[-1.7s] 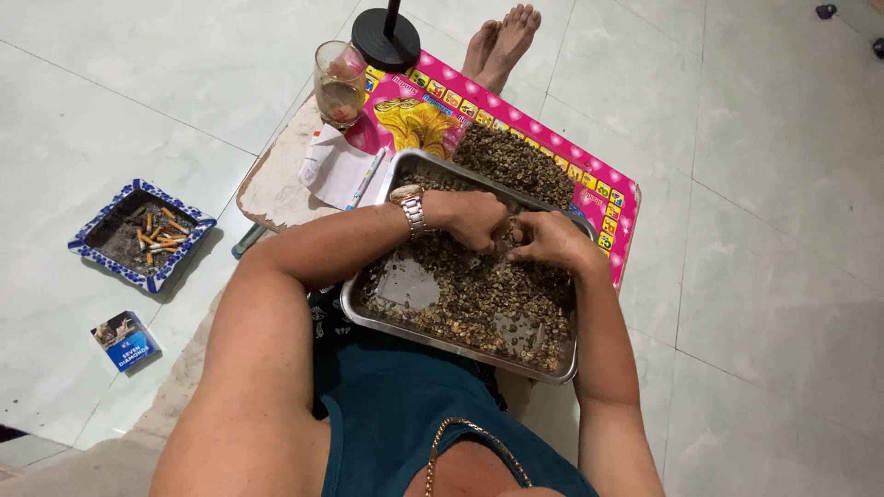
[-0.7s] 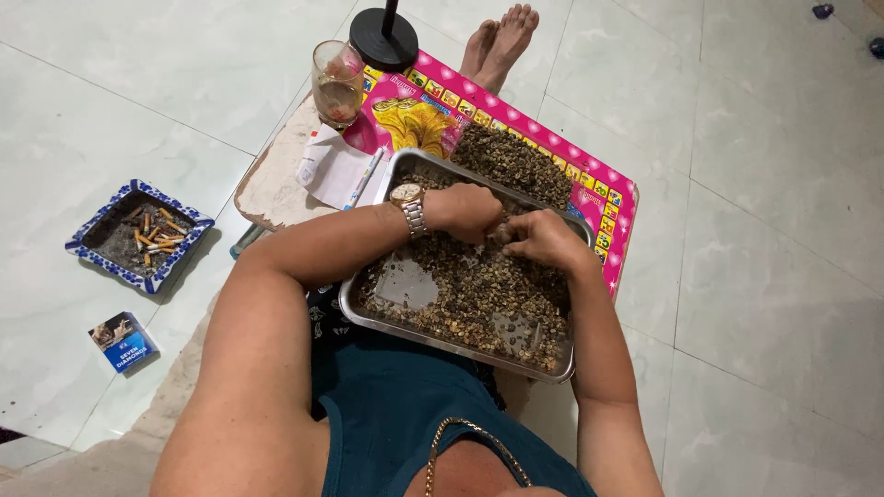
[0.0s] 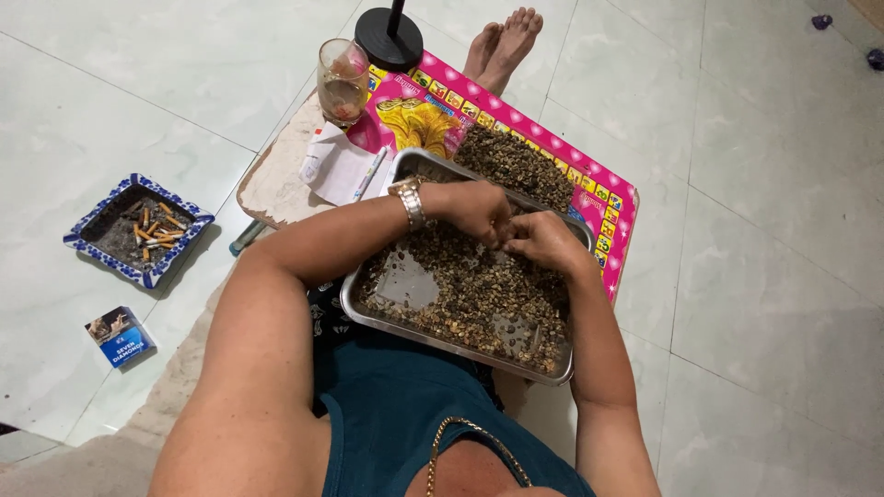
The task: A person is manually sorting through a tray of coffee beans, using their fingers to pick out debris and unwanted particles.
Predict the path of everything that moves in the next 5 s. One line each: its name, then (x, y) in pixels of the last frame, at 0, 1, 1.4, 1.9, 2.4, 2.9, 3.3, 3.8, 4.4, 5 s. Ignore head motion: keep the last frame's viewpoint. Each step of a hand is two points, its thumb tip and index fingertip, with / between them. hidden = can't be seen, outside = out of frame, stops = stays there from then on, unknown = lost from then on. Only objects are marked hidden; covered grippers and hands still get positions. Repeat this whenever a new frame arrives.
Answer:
left hand: (494, 243)/(492, 238) (490, 237)/(482, 239) (493, 233)/(490, 231) (482, 247)/(481, 244) (492, 246)/(487, 243) (506, 239)/(492, 241) (482, 256)/(487, 252) (507, 229)/(495, 228) (520, 136)/(507, 149) (444, 282)/(447, 270)
right hand: (506, 255)/(508, 245) (527, 227)/(530, 230) (516, 242)/(513, 230) (504, 259)/(512, 253) (517, 239)/(521, 244) (511, 254)/(510, 244) (508, 257)/(508, 251) (532, 227)/(533, 221) (561, 178)/(555, 159) (500, 305)/(502, 278)

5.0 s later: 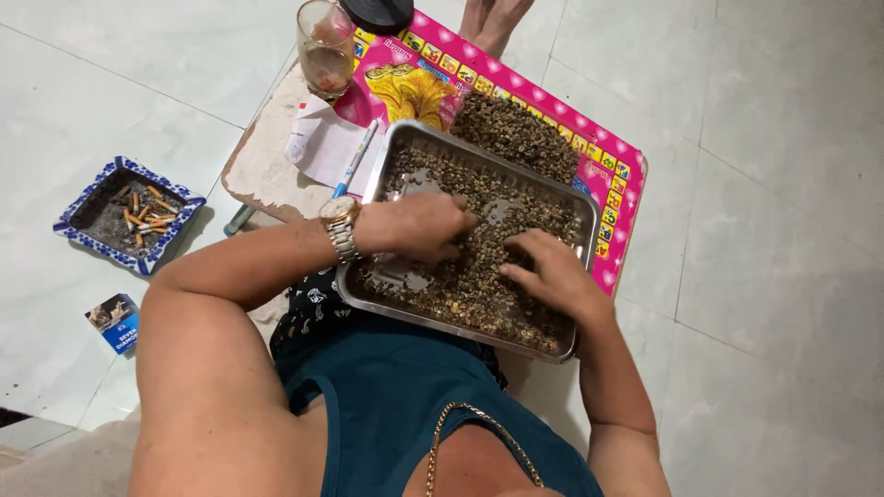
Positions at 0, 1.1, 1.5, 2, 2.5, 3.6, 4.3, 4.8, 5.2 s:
left hand: (449, 249)/(453, 236) (502, 209)/(488, 198) (494, 224)/(489, 216) (503, 183)/(508, 179) (495, 218)/(491, 208) (511, 190)/(498, 186) (508, 188)/(496, 191) (488, 208)/(491, 203) (507, 192)/(500, 195)
right hand: (507, 273)/(510, 245) (519, 246)/(519, 218) (506, 232)/(513, 227) (530, 205)/(528, 198) (505, 232)/(508, 215) (512, 219)/(516, 216) (510, 223)/(513, 209) (513, 213)/(515, 213) (520, 199)/(524, 214)

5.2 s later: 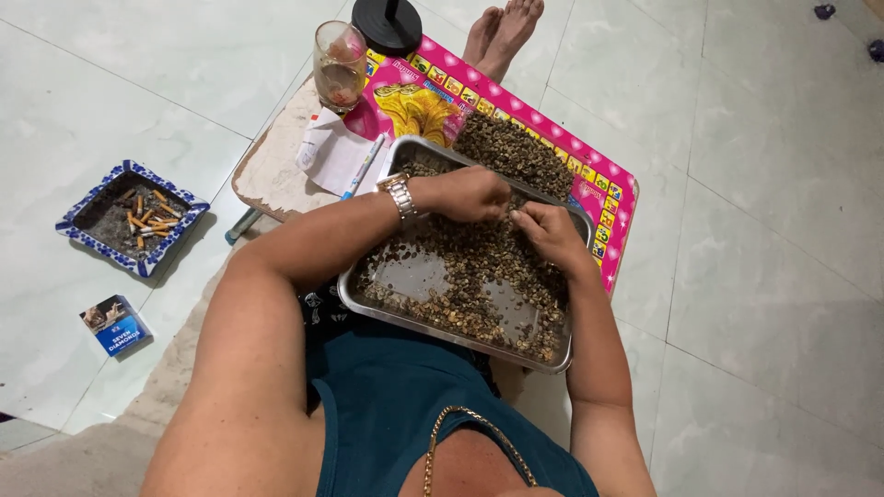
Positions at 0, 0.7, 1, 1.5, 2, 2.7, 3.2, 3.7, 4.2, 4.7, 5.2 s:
left hand: (503, 210)/(496, 213) (479, 226)/(474, 224) (507, 210)/(498, 218) (507, 213)/(495, 219) (481, 222)/(474, 220) (510, 190)/(494, 196) (482, 228)/(480, 228) (483, 236)/(478, 235) (509, 205)/(503, 207) (480, 227)/(474, 227) (508, 190)/(494, 193)
right hand: (515, 217)/(519, 232) (497, 245)/(498, 236) (505, 231)/(510, 232) (529, 220)/(526, 220) (499, 242)/(499, 235) (519, 220)/(515, 221) (500, 251)/(501, 234) (502, 238)/(502, 236) (502, 241)/(506, 241) (512, 230)/(514, 220) (499, 245)/(499, 236)

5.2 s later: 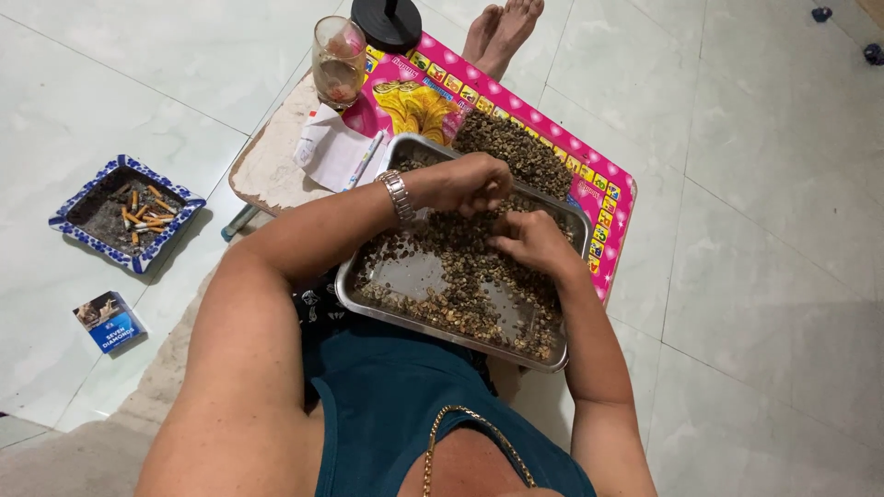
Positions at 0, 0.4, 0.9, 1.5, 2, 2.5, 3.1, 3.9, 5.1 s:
left hand: (505, 191)/(492, 193) (474, 239)/(468, 237) (479, 237)/(470, 237) (479, 242)/(473, 238) (484, 239)/(481, 232) (490, 230)/(487, 230) (483, 232)/(475, 230) (505, 217)/(498, 220) (499, 227)/(483, 228)
right hand: (495, 245)/(495, 236) (496, 237)/(499, 236) (535, 202)/(534, 205) (494, 247)/(495, 242) (500, 242)/(503, 240) (504, 237)/(500, 234) (562, 206)/(552, 196) (491, 249)/(496, 248) (490, 251)/(493, 245)

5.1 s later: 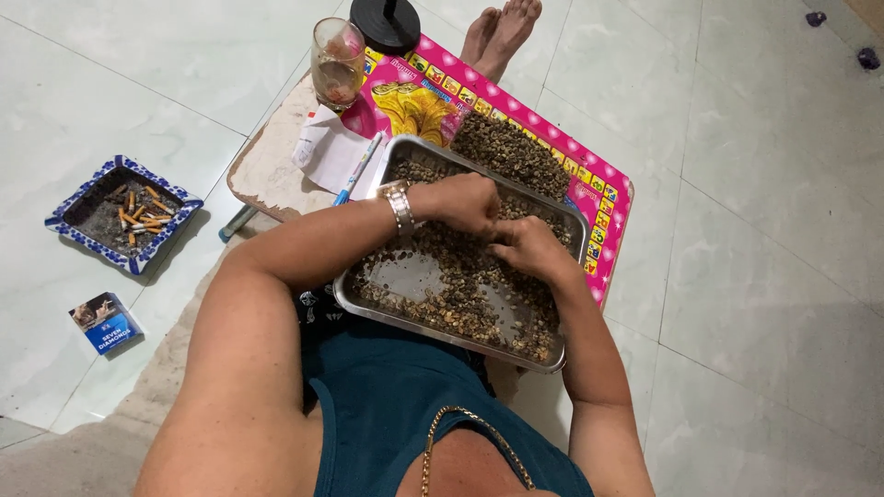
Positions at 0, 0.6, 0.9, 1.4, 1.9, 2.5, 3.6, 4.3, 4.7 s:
left hand: (497, 227)/(481, 228) (479, 225)/(469, 222) (498, 215)/(490, 221) (477, 220)/(459, 222) (498, 217)/(480, 224) (477, 220)/(472, 218) (554, 116)/(528, 130) (454, 202)/(452, 186) (412, 227)/(403, 226)
right hand: (488, 251)/(491, 246) (493, 242)/(497, 228) (486, 246)/(504, 241) (498, 230)/(501, 226) (525, 218)/(528, 212) (496, 227)/(494, 223) (598, 125)/(580, 140) (496, 235)/(499, 218) (523, 235)/(522, 223)

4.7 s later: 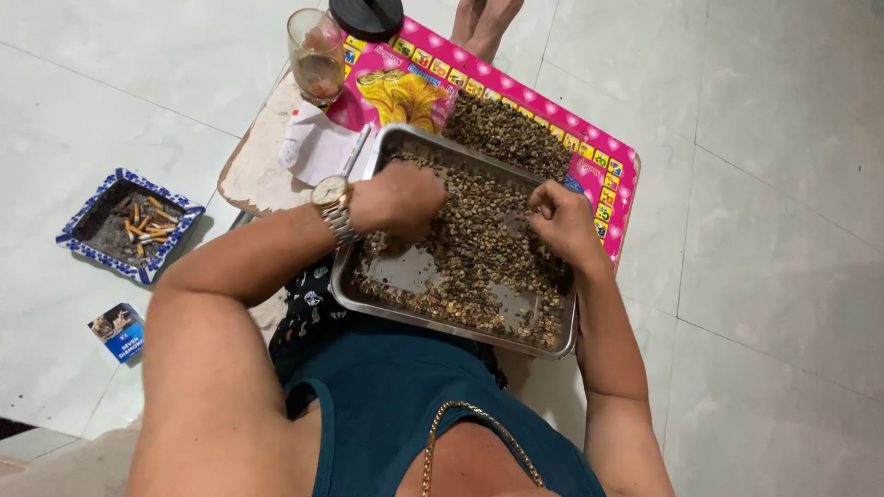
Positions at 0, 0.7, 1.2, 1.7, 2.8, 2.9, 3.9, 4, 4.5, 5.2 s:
left hand: (416, 219)/(407, 218) (470, 218)/(471, 213) (493, 207)/(495, 209) (496, 199)/(481, 199) (489, 204)/(483, 206) (479, 211)/(476, 205) (482, 216)/(469, 207) (475, 221)/(467, 212) (507, 182)/(487, 188) (471, 193)/(468, 189)
right hand: (530, 222)/(528, 209) (497, 236)/(498, 226) (524, 218)/(519, 213) (506, 226)/(503, 214) (504, 237)/(503, 228) (504, 233)/(505, 223) (507, 244)/(508, 231) (507, 242)/(508, 232) (517, 211)/(516, 206) (501, 211)/(503, 204)

